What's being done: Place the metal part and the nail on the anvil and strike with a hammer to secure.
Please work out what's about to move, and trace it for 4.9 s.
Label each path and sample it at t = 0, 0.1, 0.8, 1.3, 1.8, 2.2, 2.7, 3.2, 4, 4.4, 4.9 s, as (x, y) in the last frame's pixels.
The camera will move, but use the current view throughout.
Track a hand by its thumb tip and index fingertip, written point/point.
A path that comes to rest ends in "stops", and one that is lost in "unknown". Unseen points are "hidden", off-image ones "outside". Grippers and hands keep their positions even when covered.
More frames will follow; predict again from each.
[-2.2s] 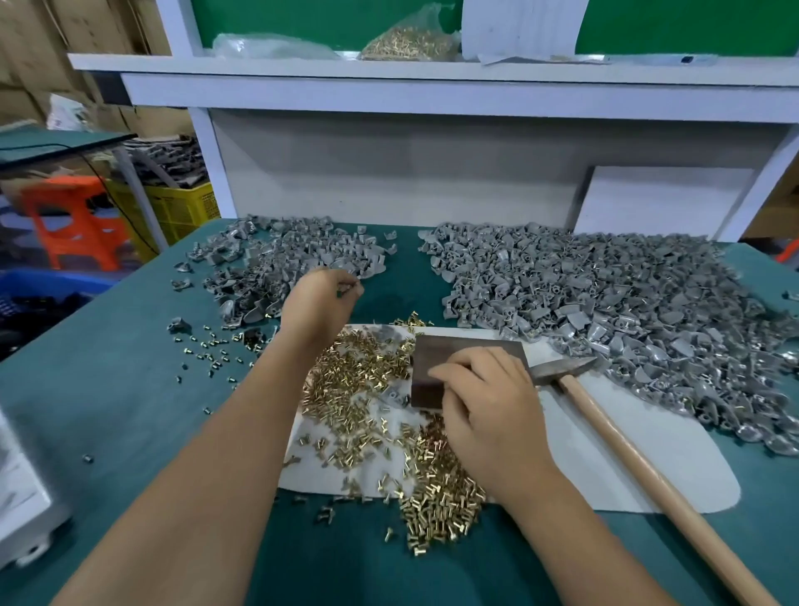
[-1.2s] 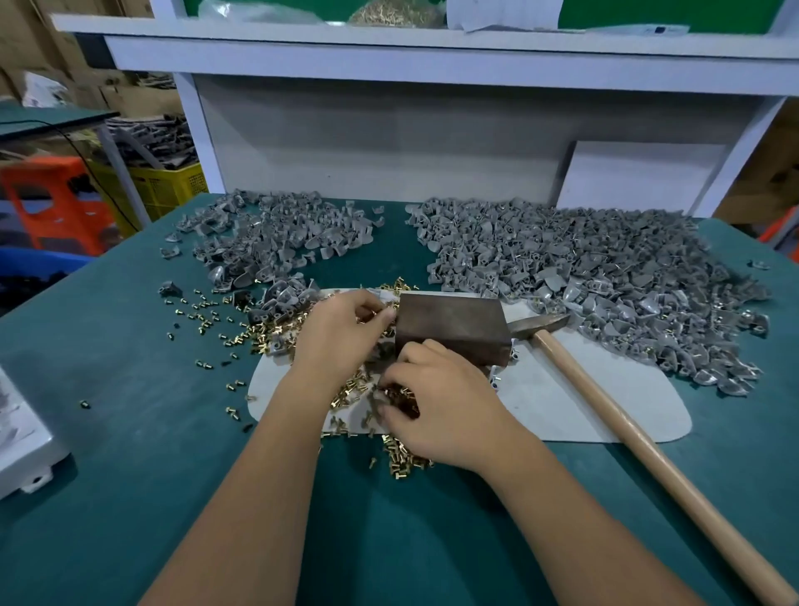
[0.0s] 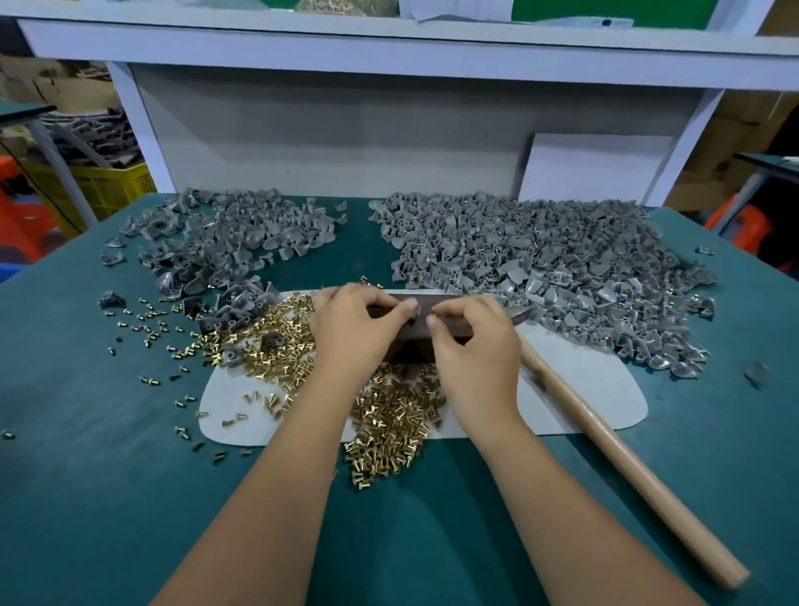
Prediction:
small brass rivet nail: (429, 317) (433, 307) (410, 306) stops
left hand: (412, 289)/(400, 298) (386, 278)/(387, 284) (409, 308)/(409, 310) stops
right hand: (431, 315)/(429, 311) (432, 309)/(427, 303) (417, 306)/(408, 307) (413, 302)/(409, 314) (429, 301)/(412, 295) (413, 305)/(410, 304) (413, 305)/(408, 312) (408, 305)/(410, 312) (409, 300)/(409, 311) (411, 302)/(410, 312) (414, 305)/(409, 313)

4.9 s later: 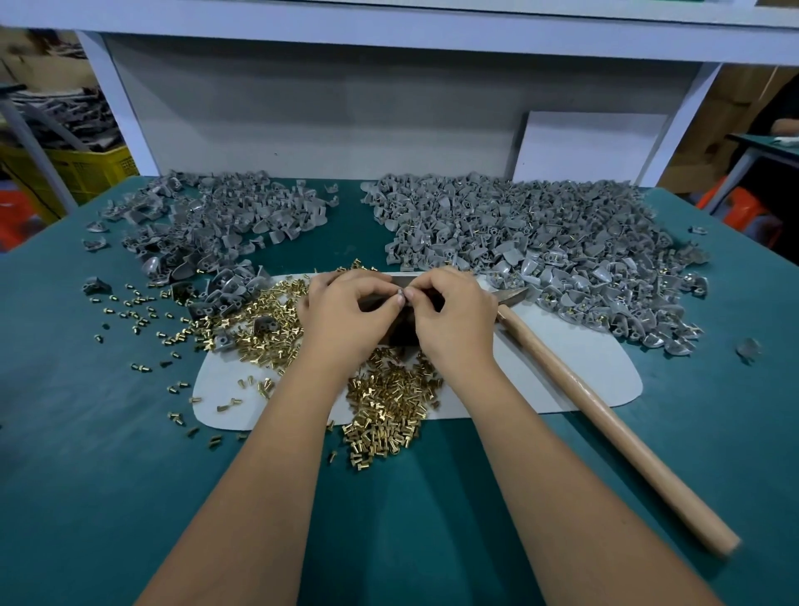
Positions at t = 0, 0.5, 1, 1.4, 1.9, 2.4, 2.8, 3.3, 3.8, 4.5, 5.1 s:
wooden-handled hammer: (593, 407) (586, 395) (595, 360) (562, 343) (507, 327) (504, 330) (504, 333) (500, 341) (500, 340) (518, 319) (534, 320)
small gray metal part: (402, 294) (411, 296) (406, 299) (407, 298) (407, 302) (414, 304) (406, 302) (405, 299) (403, 300) (392, 294) (396, 290)
small brass rivet nail: (403, 290) (412, 293) (407, 297) (408, 295) (408, 299) (416, 302) (407, 299) hidden hidden (393, 291) (397, 287)
left hand: (402, 289)/(403, 292) (400, 290)/(399, 286) (392, 293)/(395, 292) (393, 292)/(395, 290) (395, 296)/(399, 298) (406, 302)/(407, 310) (402, 303)/(407, 304) (401, 300)/(406, 299) (403, 298)/(405, 298) (380, 289)/(382, 289) (386, 285)/(386, 291)
right hand: (409, 287)/(405, 294) (521, 321)/(539, 319) (535, 304)/(544, 292) (486, 281)/(479, 251) (458, 280)/(450, 268) (421, 272)/(423, 279) (408, 294)/(404, 296) (409, 291)/(407, 298) (409, 291)/(404, 301) (462, 284)/(473, 289) (468, 269)/(456, 214)

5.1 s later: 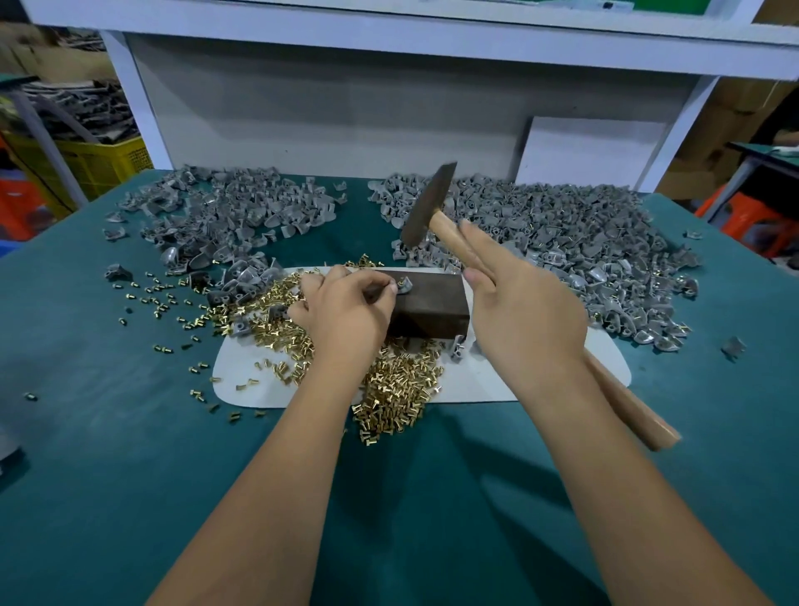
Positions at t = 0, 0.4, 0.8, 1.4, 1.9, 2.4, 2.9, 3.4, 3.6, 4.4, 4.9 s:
wooden-handled hammer: (531, 309) (524, 328) (523, 322) (539, 334) (530, 332) (558, 319) (570, 373) stops
right hand: (472, 264)/(462, 213) (454, 280)/(433, 231) (461, 285)/(435, 221) (466, 293)/(441, 233) (458, 298)/(430, 236) (505, 265)/(499, 219) (525, 312)/(531, 318) (402, 265)/(417, 274) (407, 266)/(413, 278) (417, 276)/(412, 267) (411, 267)/(414, 273)

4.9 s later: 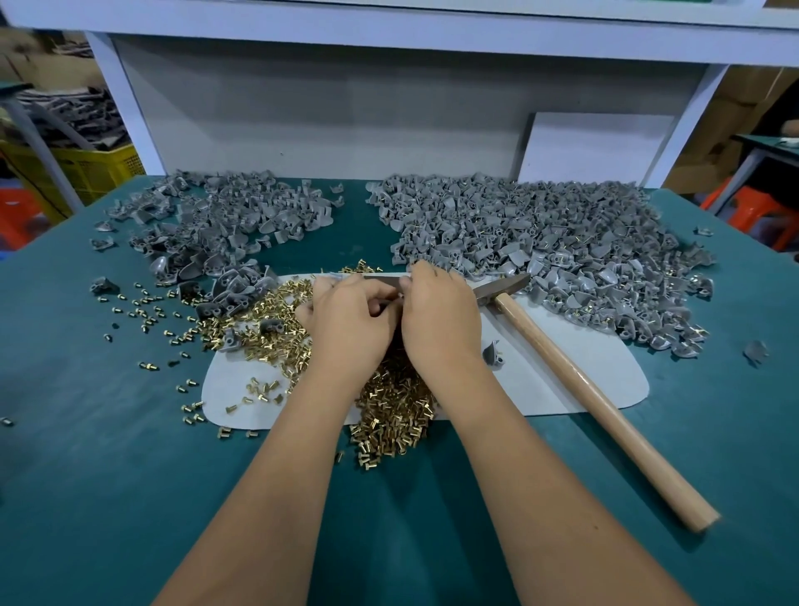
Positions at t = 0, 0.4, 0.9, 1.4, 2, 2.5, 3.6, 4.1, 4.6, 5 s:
wooden-handled hammer: (584, 390) (584, 390) (584, 390) (584, 390) (584, 390) (584, 390) (566, 349) (560, 350) (552, 362) (555, 348)
right hand: (411, 273)/(415, 280) (428, 287)/(410, 281) (409, 295)/(404, 299) (409, 291)/(406, 301) (412, 292)/(406, 298) (415, 293)/(408, 299) (476, 294)/(441, 232) (473, 292)/(425, 223) (471, 316)/(424, 242) (480, 289)/(446, 220)

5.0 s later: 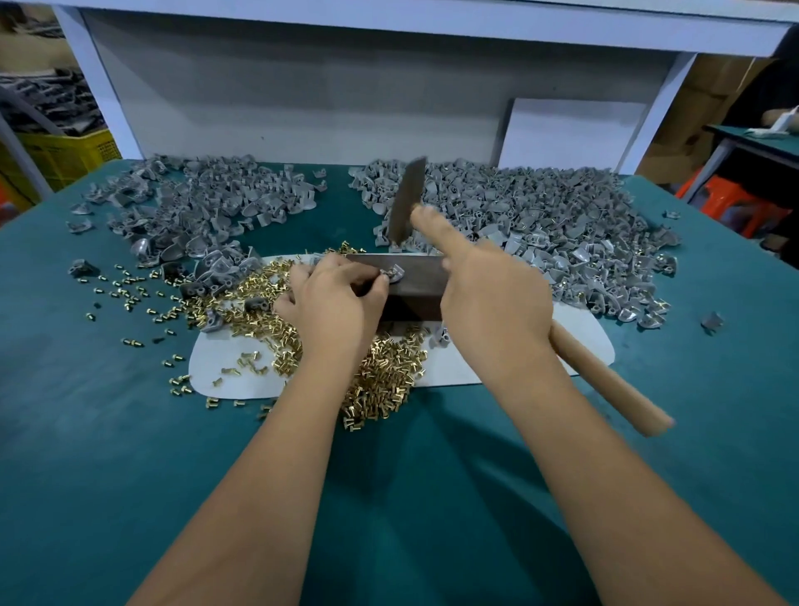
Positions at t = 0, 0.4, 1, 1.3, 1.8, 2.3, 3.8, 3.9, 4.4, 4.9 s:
wooden-handled hammer: (524, 310) (544, 331) (549, 359) (549, 359) (549, 359) (549, 359) (549, 359) (549, 359) (550, 349) (538, 308)
right hand: (458, 262)/(425, 195) (506, 287)/(500, 254) (393, 255)/(388, 260) (389, 255)/(396, 264) (399, 262)/(396, 257) (397, 264)/(396, 272) (397, 267)/(390, 273) (396, 267)/(390, 272) (502, 313)/(524, 315) (483, 265)/(471, 212)

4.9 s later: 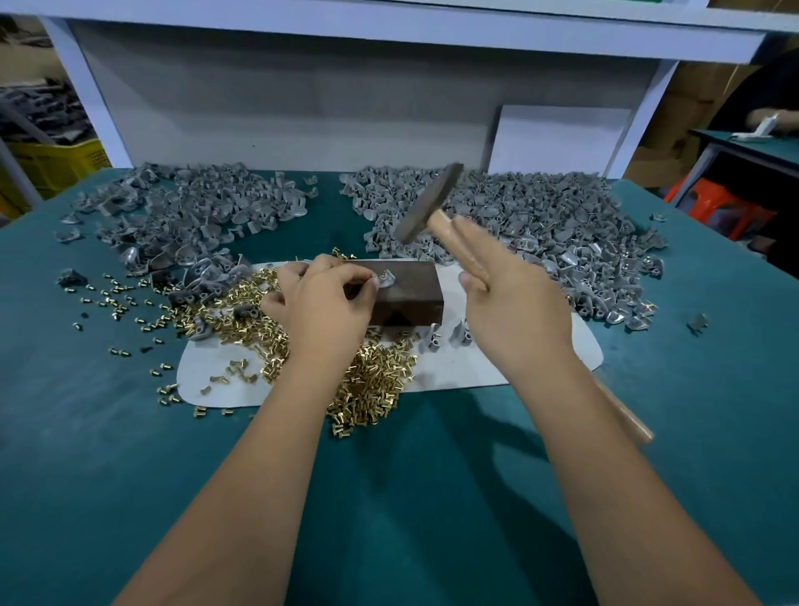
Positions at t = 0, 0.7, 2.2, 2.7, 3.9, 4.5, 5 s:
wooden-handled hammer: (522, 312) (499, 316) (483, 337) (486, 336) (545, 335) (549, 373) (549, 373)
right hand: (470, 270)/(457, 218) (446, 291)/(416, 215) (444, 298)/(442, 258) (453, 306)/(443, 270) (512, 296)/(502, 277) (390, 272)/(383, 268) (393, 277)/(388, 278)

